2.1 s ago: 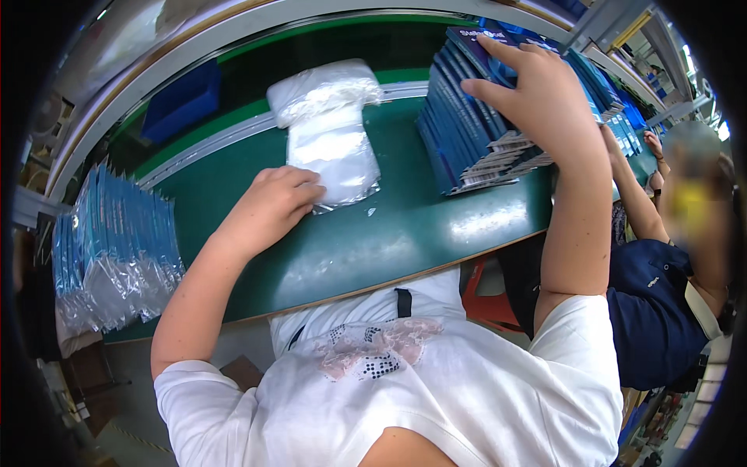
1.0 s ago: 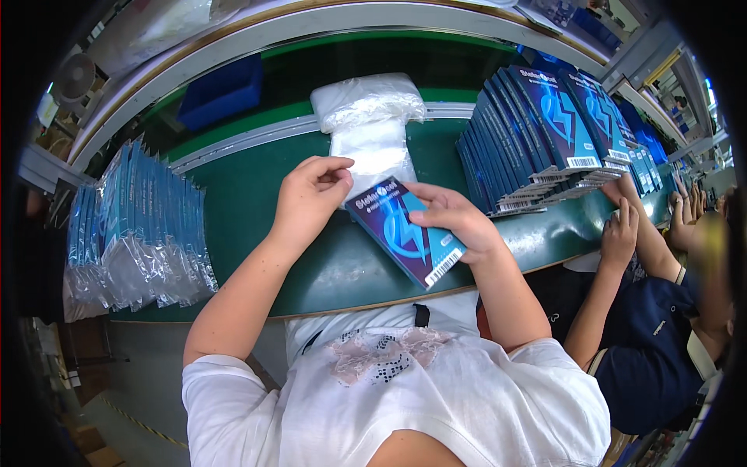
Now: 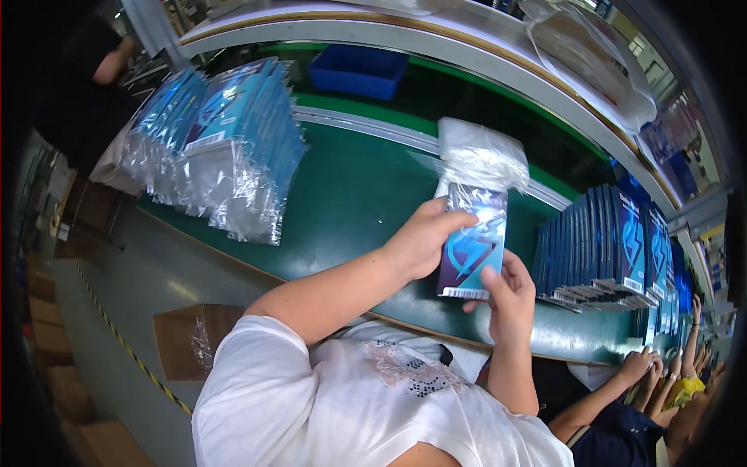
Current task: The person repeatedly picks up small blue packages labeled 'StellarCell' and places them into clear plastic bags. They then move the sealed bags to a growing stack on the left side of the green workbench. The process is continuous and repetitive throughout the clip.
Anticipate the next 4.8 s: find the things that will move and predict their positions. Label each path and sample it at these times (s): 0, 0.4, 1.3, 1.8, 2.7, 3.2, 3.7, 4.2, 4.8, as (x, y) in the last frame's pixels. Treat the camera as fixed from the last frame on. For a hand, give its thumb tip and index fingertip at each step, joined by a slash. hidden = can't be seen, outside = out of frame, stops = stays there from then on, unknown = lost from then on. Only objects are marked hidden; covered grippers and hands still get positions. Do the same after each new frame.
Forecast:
blue StellarCell package: (473, 243) (544, 248) (317, 191) stops
clear plastic bag: (473, 210) (544, 256) (314, 202) stops
left hand: (475, 215)/(484, 207) (486, 271)/(496, 284) (309, 254)/(311, 212) (166, 152)/(190, 113) (179, 115)/(225, 104) (151, 152)/(196, 129) (183, 171)/(217, 148) (201, 180)/(219, 159) (229, 174)/(225, 159)
right hand: (476, 274)/(492, 243) (568, 266)/(566, 263) (379, 240)/(375, 202) (295, 32)/(265, 50) (246, 165)/(289, 152) (295, 114)/(317, 99) (293, 51)/(274, 91) (291, 77)/(271, 101) (313, 82)/(294, 107)

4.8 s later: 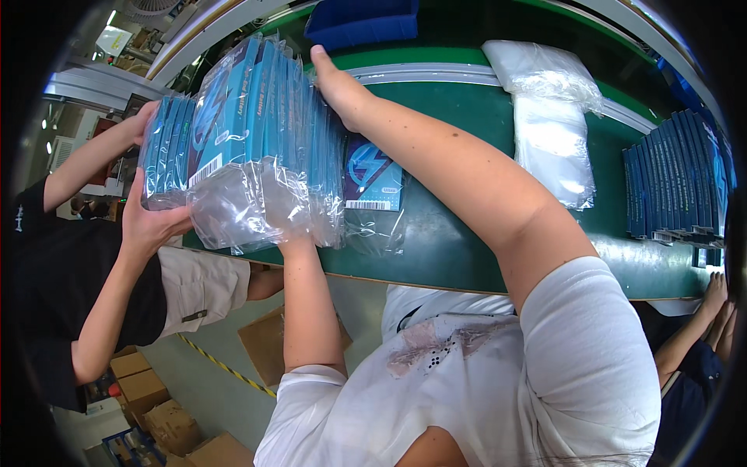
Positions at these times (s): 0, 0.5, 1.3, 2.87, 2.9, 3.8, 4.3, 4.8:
blue StellarCell package: (718, 175) (718, 175) (718, 175) (568, 273) (567, 275) (572, 273) (570, 259) (582, 241)
clear plastic bag: (553, 152) (553, 152) (553, 152) (555, 155) (556, 155) (562, 159) (576, 168) (588, 197)
left hand: (264, 183)/(253, 168) (427, 236)/(419, 225) (517, 188)/(537, 171) (533, 194)/(530, 191) (533, 197)/(531, 193) (539, 217)/(553, 202) (538, 198)/(549, 191) (556, 234)/(558, 215)

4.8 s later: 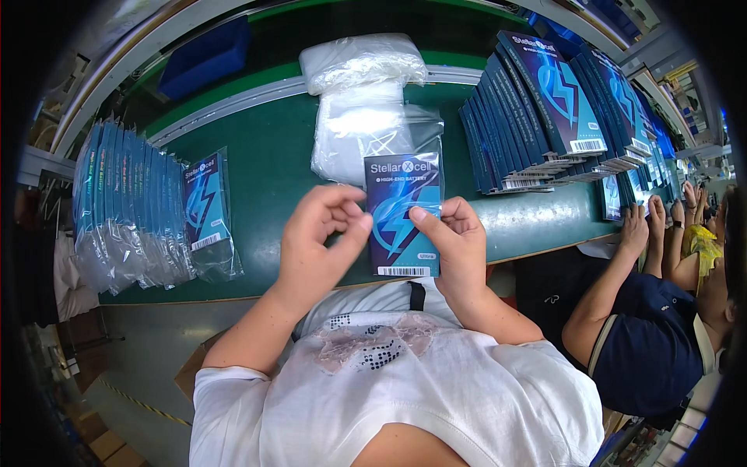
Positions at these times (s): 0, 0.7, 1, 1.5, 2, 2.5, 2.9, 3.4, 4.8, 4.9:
blue StellarCell package: (403, 216) (469, 180) (400, 231) (206, 201) (200, 189) (200, 196) stops
blue StellarCell package: (556, 91) (556, 91) (556, 91) (556, 91) (556, 91) (545, 82) (430, 197) (389, 223) (421, 174) (414, 213)
clear plastic bag: (404, 169) (464, 197) (383, 237) (209, 212) (204, 204) stops
clear plastic bag: (350, 134) (350, 134) (350, 134) (350, 134) (350, 134) (365, 134) (362, 138) (364, 131) (409, 202) (397, 219)
left hand: (365, 217)/(362, 197) (376, 229)/(409, 233) (319, 221)/(355, 226) (224, 239)/(208, 192) (233, 210)/(216, 175) (337, 176)/(355, 164) (331, 170)/(347, 152) (324, 176)/(330, 165) (299, 177)/(355, 192) (301, 176)/(362, 200)
right hand: (417, 213)/(425, 210) (486, 206)/(485, 195) (328, 322)/(283, 308) (415, 246)/(393, 198) (612, 86)/(619, 68) (526, 94)/(569, 56) (438, 165)/(407, 166) (398, 196)/(391, 169) (398, 221)/(374, 197) (317, 257)/(288, 242)

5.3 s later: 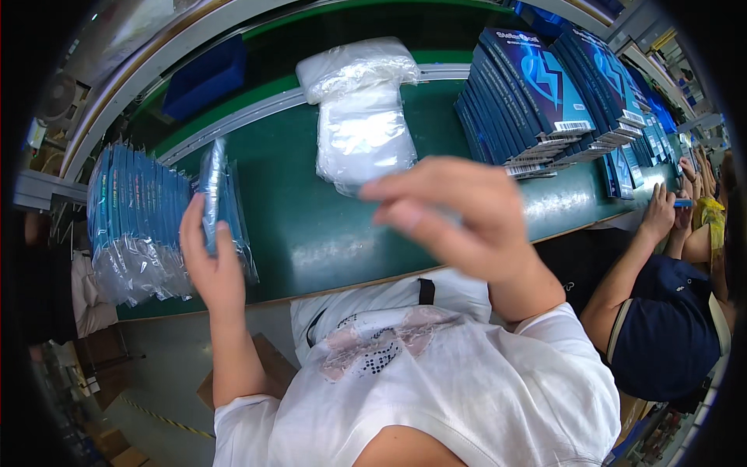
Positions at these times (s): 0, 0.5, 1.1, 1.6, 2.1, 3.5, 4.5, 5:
blue StellarCell package: (214, 196) (204, 209) (204, 209) (204, 209) (204, 209) (204, 209) hidden hidden
blue StellarCell package: (542, 79) (529, 75) (481, 153) (387, 224) (396, 222) (455, 190) (204, 213) (204, 213)
blue StellarCell package: hidden hidden (531, 79) (531, 79) (531, 79) (531, 79) (519, 76) (495, 190)
clear plastic bag: (216, 208) (209, 222) (209, 222) (209, 222) (209, 222) (209, 222) hidden hidden
clear plastic bag: (364, 140) (355, 148) (362, 145) (362, 136) (364, 136) (428, 203) (210, 226) (210, 226)
clear plastic bag: hidden hidden hidden hidden hidden (359, 136) (368, 148) (367, 139)
left hand: (224, 226)/(203, 199) (340, 201)/(358, 183) (344, 176)/(346, 168) (342, 176)/(346, 161) (331, 167)/(330, 162) (327, 196)/(379, 194) (358, 208)/(367, 195) (362, 192)/(363, 185)
right hand: (398, 214)/(376, 192) (493, 85)/(521, 42) (514, 98)/(455, 79) (395, 196)/(370, 182) (401, 195)/(383, 174) (387, 217)/(367, 203) (495, 84)/(533, 51) (505, 142)/(454, 142)

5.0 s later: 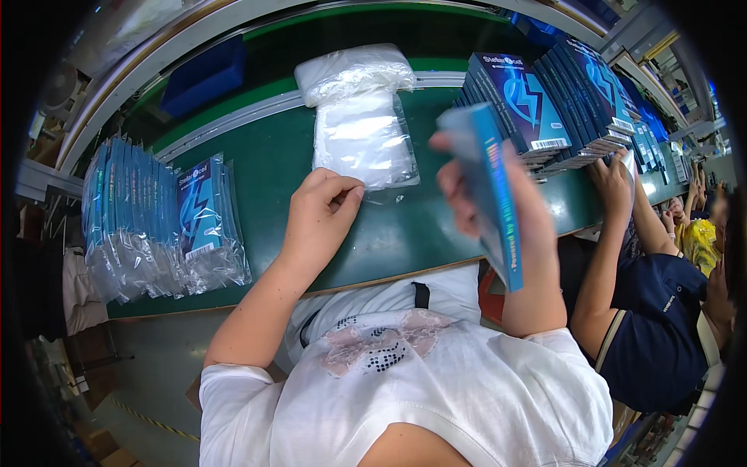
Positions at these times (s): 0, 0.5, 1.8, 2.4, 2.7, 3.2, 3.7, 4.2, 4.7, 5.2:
blue StellarCell package: (490, 196) (408, 247) (472, 272) (195, 192) (202, 205) (193, 200) stops
clear plastic bag: (365, 142) (364, 153) (448, 276) (200, 209) (210, 224) (204, 224) stops
blue package in clear bag: hidden hidden hidden hidden hidden (150, 262) (157, 332) (151, 364) (98, 210) (110, 184)
left hand: (358, 195)/(360, 188) (341, 203)/(347, 194) (363, 258)/(405, 262) (215, 200)/(197, 178) (222, 207)/(198, 184) (169, 286)/(165, 279) (146, 355)/(152, 351) (90, 346)/(101, 351) (67, 213)/(90, 193) (94, 169)/(111, 162)
right hand: (501, 150)/(452, 148) (418, 221)/(401, 197) (401, 259)/(388, 252) (420, 277)/(403, 259) (439, 262)/(421, 251) (391, 247)/(379, 240) (297, 304)/(288, 301) (175, 381)/(133, 338) (92, 191)/(113, 196) (115, 203)/(147, 146)

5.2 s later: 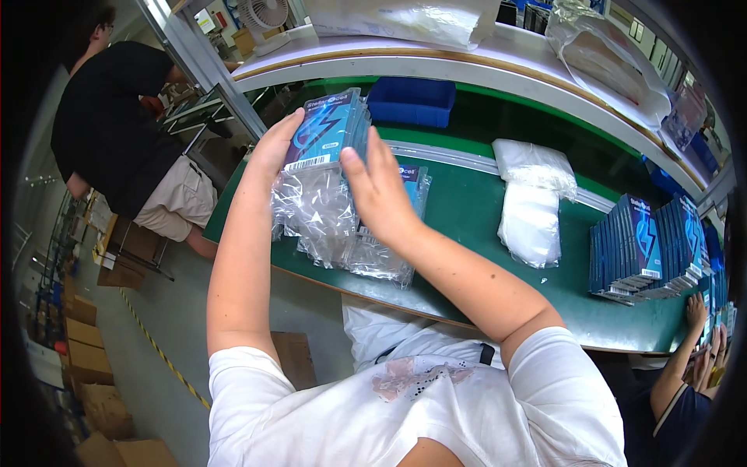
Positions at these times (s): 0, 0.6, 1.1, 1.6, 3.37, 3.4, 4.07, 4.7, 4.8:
blue StellarCell package: (644, 237) (644, 237) (644, 237) (644, 237) (644, 237) (644, 237) (638, 232) (581, 285) (549, 303)
stack of bagged blue packages: (324, 187) (318, 181) (320, 177) (318, 178) (323, 177) (323, 176) (338, 174) stops
left hand: (302, 110)/(319, 117) (279, 108)/(322, 128) (241, 126)/(301, 129) (250, 165)/(280, 130) (284, 117)/(310, 105) (285, 117)/(311, 105) (502, 261)/(513, 250) (516, 233)/(524, 226) (520, 235)/(526, 230)
right hand: (343, 155)/(376, 131) (370, 114)/(386, 125) (403, 90)/(395, 99) (360, 79)/(337, 109) (335, 158)/(359, 139) (337, 158)/(360, 139) (629, 223)/(652, 210) (594, 272)/(566, 259) (562, 292)/(548, 263)

